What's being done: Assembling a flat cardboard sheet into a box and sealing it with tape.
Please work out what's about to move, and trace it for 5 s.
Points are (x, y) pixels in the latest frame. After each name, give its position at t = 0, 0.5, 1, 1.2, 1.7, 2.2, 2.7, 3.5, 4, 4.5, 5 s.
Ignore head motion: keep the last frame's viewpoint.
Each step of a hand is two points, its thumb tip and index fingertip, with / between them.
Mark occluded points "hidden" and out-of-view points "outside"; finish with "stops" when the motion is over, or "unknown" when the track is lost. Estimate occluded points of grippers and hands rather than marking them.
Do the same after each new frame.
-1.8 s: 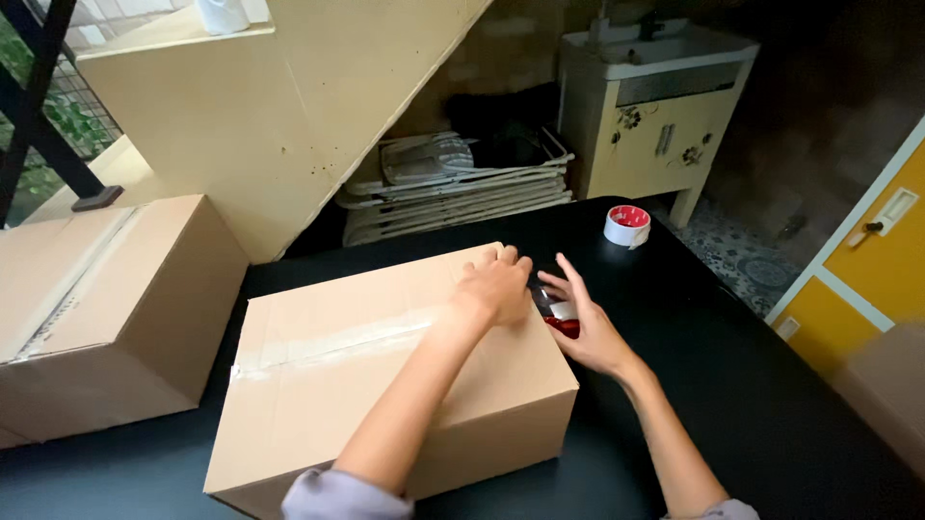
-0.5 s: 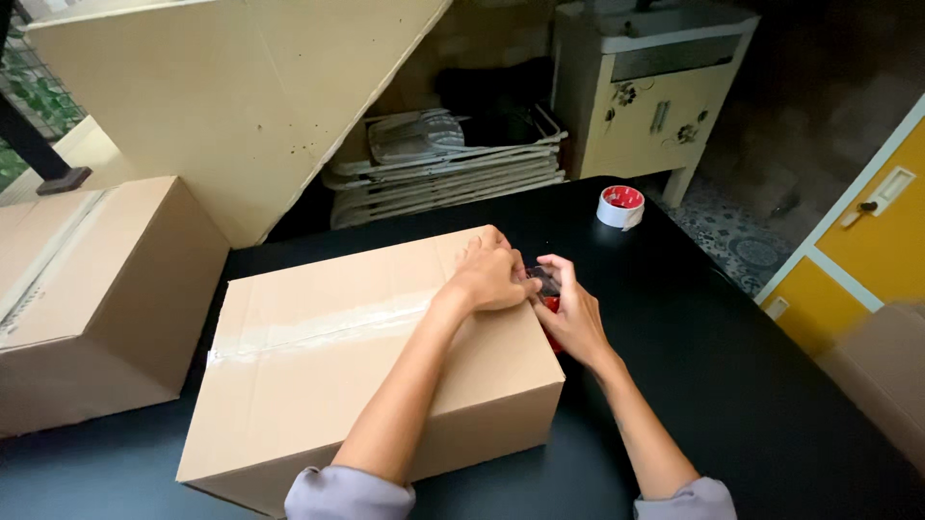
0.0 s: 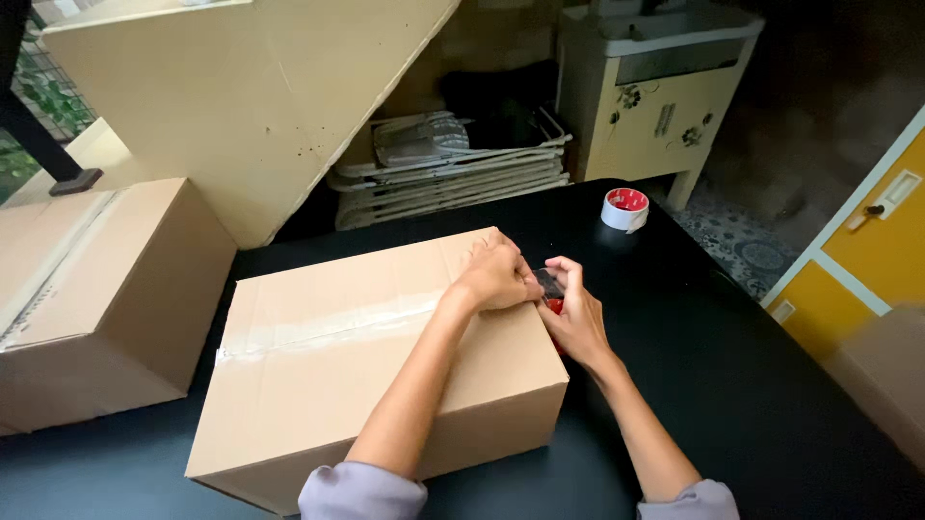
taped cardboard box: (379, 364) (381, 361) (379, 362) (379, 362) (380, 364) (385, 367) (388, 363) (398, 364) (399, 357) stops
red tape dispenser: (554, 296) (556, 296) (552, 294) (557, 302) (653, 312) (639, 318) (627, 317) stops
left hand: (540, 294)/(532, 288) (542, 292)/(541, 290) (538, 289)/(536, 292) (539, 282)/(534, 289) (522, 279)/(531, 283) (522, 275)/(533, 280) (525, 266)/(534, 272) (447, 346)/(429, 308) (455, 349)/(429, 301) (456, 349)/(430, 303) (354, 314)/(334, 279)
right hand: (537, 303)/(551, 262) (538, 302)/(553, 263) (537, 301)/(553, 263) (547, 294)/(564, 260) (589, 325)/(585, 285) (582, 334)/(570, 307) (537, 280)/(522, 287) (536, 326)/(529, 331) (535, 234)/(522, 229) (535, 258)/(534, 256) (511, 310)/(515, 258)

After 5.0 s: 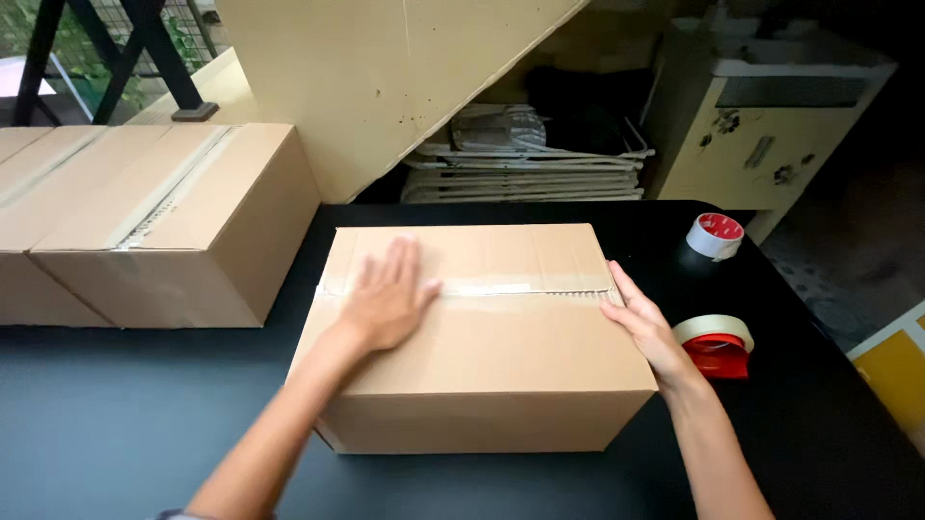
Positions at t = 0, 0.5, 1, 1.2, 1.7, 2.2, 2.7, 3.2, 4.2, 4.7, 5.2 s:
taped cardboard box: (470, 332) (465, 331) (473, 333) (476, 340) (485, 341) (440, 323) (399, 335) (277, 406) outside outside outside
left hand: (442, 285)/(424, 248) (370, 237)/(342, 205) (324, 244)/(337, 255) (318, 247)/(324, 243) (404, 265)/(412, 239) (393, 321)/(391, 287) (419, 415)/(381, 352) (300, 500)/(248, 433) outside outside outside
right hand: (601, 314)/(610, 263) (596, 313)/(600, 260) (603, 307)/(606, 260) (607, 306)/(610, 260) (513, 395)/(510, 334) (476, 356)/(481, 293) (438, 377)/(435, 322) (314, 449)/(317, 382) outside outside outside

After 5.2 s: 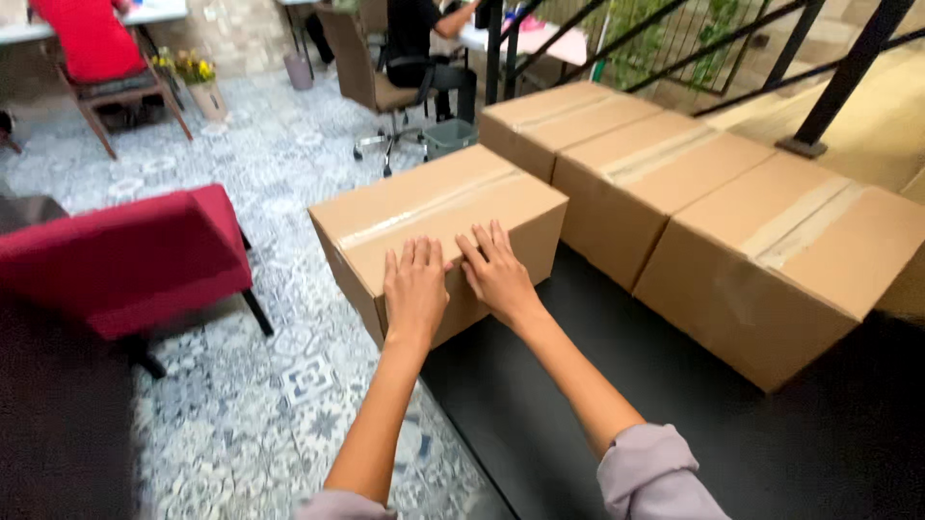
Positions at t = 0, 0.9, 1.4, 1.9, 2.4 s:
taped cardboard box: (438, 234) (436, 178) (446, 177) stops
left hand: (452, 261)/(436, 237) (449, 199)/(435, 184) (458, 194)/(446, 177) (472, 224)/(474, 191) (678, 392)/(689, 372)
right hand: (461, 261)/(458, 234) (458, 198)/(451, 179) (468, 198)/(465, 174) (509, 253)/(511, 223) (711, 419)/(716, 385)

